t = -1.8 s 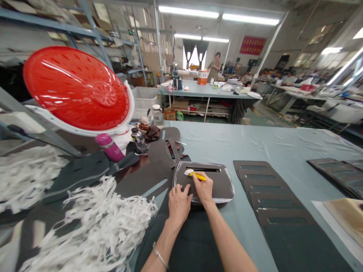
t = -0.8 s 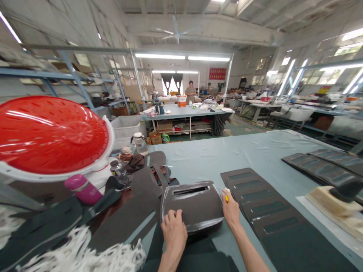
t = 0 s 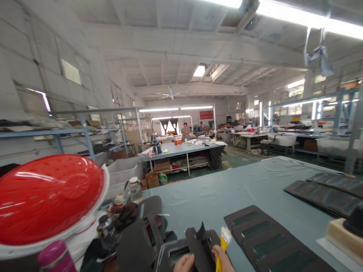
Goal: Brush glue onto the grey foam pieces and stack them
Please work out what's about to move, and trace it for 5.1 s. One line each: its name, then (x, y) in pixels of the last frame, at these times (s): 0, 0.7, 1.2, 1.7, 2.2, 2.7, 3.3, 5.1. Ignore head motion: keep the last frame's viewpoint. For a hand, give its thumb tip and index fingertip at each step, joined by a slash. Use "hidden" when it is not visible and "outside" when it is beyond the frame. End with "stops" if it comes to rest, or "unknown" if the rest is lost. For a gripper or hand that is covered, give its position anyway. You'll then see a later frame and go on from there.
yellow-handled glue brush: (239, 260) (250, 270) outside outside outside outside outside hidden

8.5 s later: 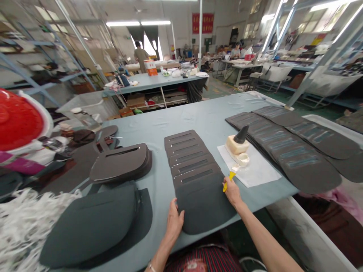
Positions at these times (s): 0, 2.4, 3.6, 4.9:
yellow-handled glue brush: (229, 180) (156, 156) (139, 139) (83, 155)
left hand: (182, 210)/(177, 199) (108, 187)/(112, 184) (103, 176)/(105, 168) (91, 169)/(94, 165)
right hand: (225, 184)/(225, 183) (151, 157)/(159, 155) (138, 138)/(140, 143) (78, 153)/(83, 154)

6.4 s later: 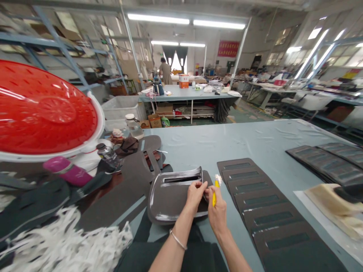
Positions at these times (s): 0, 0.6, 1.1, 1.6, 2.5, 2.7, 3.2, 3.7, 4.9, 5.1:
yellow-handled glue brush: (216, 190) (201, 204) outside outside outside outside outside outside outside outside
grey slotted foam piece: (179, 195) outside outside outside outside outside outside outside outside outside
right hand: (211, 191)/(208, 188) (197, 203)/(198, 203) outside outside outside outside outside outside outside outside

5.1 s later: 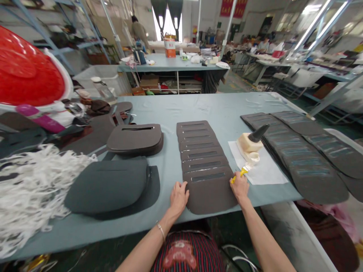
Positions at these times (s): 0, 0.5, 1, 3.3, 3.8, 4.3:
yellow-handled glue brush: (240, 174) (218, 171) (159, 172) (153, 133) (97, 128) (150, 118)
grey slotted foam piece: (210, 190) (213, 179) stops
dark green fabric piece: (107, 185) (116, 185) (135, 190) hidden hidden hidden
left hand: (187, 191)/(187, 183) (146, 182)/(144, 175) (124, 185)/(123, 182) (120, 163)/(124, 162) (125, 146)/(126, 140) (123, 145)/(126, 139)
right hand: (233, 178)/(236, 175) (208, 176)/(211, 174) (150, 178)/(155, 175) (144, 132)/(152, 129) (97, 124)/(99, 126) (147, 116)/(149, 118)

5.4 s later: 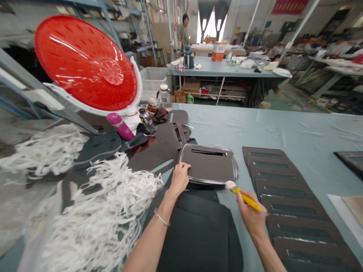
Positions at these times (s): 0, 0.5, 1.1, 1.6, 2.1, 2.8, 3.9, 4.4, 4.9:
yellow-handled glue brush: (244, 196) (206, 156) (223, 153) (251, 169) (246, 172) (246, 187) outside outside outside
grey slotted foam piece: (208, 165) (208, 165) (208, 165) (207, 166) (207, 164) (232, 244) outside outside outside
left hand: (186, 171)/(192, 167) (198, 173)/(194, 164) (199, 172)/(195, 164) (219, 171)/(220, 166) (233, 163)/(230, 164) (236, 262)/(226, 249) outside outside outside
right hand: (240, 194)/(241, 192) (208, 156)/(207, 156) (221, 152)/(221, 153) (247, 168)/(244, 165) (241, 174)/(238, 168) (240, 189)/(237, 189) outside outside outside

